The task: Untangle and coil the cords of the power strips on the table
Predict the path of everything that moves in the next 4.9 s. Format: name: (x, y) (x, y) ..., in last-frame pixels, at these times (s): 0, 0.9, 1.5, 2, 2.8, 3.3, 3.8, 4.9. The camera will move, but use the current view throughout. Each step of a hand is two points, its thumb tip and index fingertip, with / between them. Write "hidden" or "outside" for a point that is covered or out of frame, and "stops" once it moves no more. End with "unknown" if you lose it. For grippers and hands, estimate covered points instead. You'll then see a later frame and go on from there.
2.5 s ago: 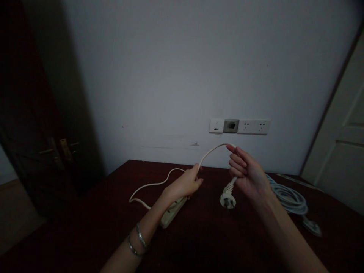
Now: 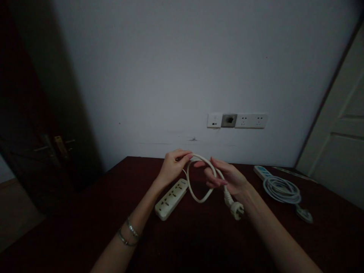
left hand: (192, 155)/(194, 156) (190, 159)/(198, 148) (200, 164)/(204, 168) (194, 155)/(199, 164) (191, 152)/(193, 163) (191, 152)/(184, 166) (191, 154)/(190, 165) (192, 158)/(197, 161)
right hand: (209, 159)/(196, 166) (208, 159)/(202, 165) (208, 161)/(208, 169) (205, 156)/(204, 163) (205, 155)/(204, 166) (200, 158)/(205, 172) (204, 155)/(199, 167) (209, 153)/(217, 168)

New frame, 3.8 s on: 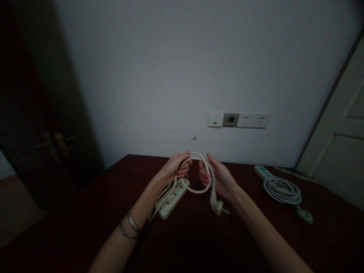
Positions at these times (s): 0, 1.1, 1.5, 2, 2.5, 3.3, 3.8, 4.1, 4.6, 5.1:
cream power strip cord with plug: (196, 173) (198, 170) (199, 170) (198, 172) (199, 175) (212, 161) (221, 159) (221, 160) (220, 159) (215, 175)
left hand: (192, 153)/(191, 164) (193, 157)/(198, 160) (191, 159)/(196, 163) (189, 158)/(195, 163) (195, 155)/(198, 167) (198, 165)/(203, 175) (187, 176)/(186, 186) (189, 186)/(187, 196) (193, 183)/(190, 190) (201, 200)/(199, 203)
right hand: (205, 154)/(200, 166) (210, 152)/(219, 168) (210, 152)/(218, 167) (206, 156)/(214, 168) (205, 157)/(213, 169) (229, 149)/(239, 157) (246, 149)/(256, 156) (243, 148)/(255, 155) (244, 145)/(254, 154) (222, 151)/(228, 158)

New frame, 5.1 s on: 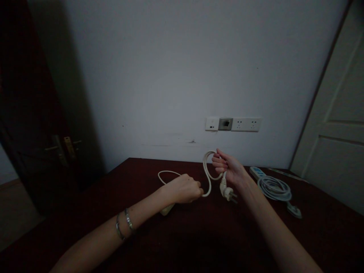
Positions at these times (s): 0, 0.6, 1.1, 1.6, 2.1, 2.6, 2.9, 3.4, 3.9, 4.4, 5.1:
cream power strip cord with plug: (210, 171) (211, 180) (207, 178) (205, 175) (206, 170) (208, 166) (207, 165) (203, 166) (202, 166) (204, 166) (201, 171)
left hand: (198, 194)/(196, 196) (219, 192)/(216, 185) (220, 176)/(214, 169) (215, 162)/(214, 154) (204, 153)/(205, 162) (206, 168)/(206, 172) (201, 161)/(201, 167) (194, 149)/(193, 164) (195, 149)/(195, 164) (194, 154)/(198, 163) (196, 156)/(197, 163)
right hand: (216, 151)/(221, 156) (203, 161)/(207, 168) (202, 165)/(200, 168) (205, 163)/(211, 170) (211, 152)/(213, 163) (216, 150)/(219, 159) (217, 150)/(219, 157) (212, 151)/(218, 162) (209, 155)/(213, 164) (210, 153)/(216, 163) (205, 155)/(207, 163)

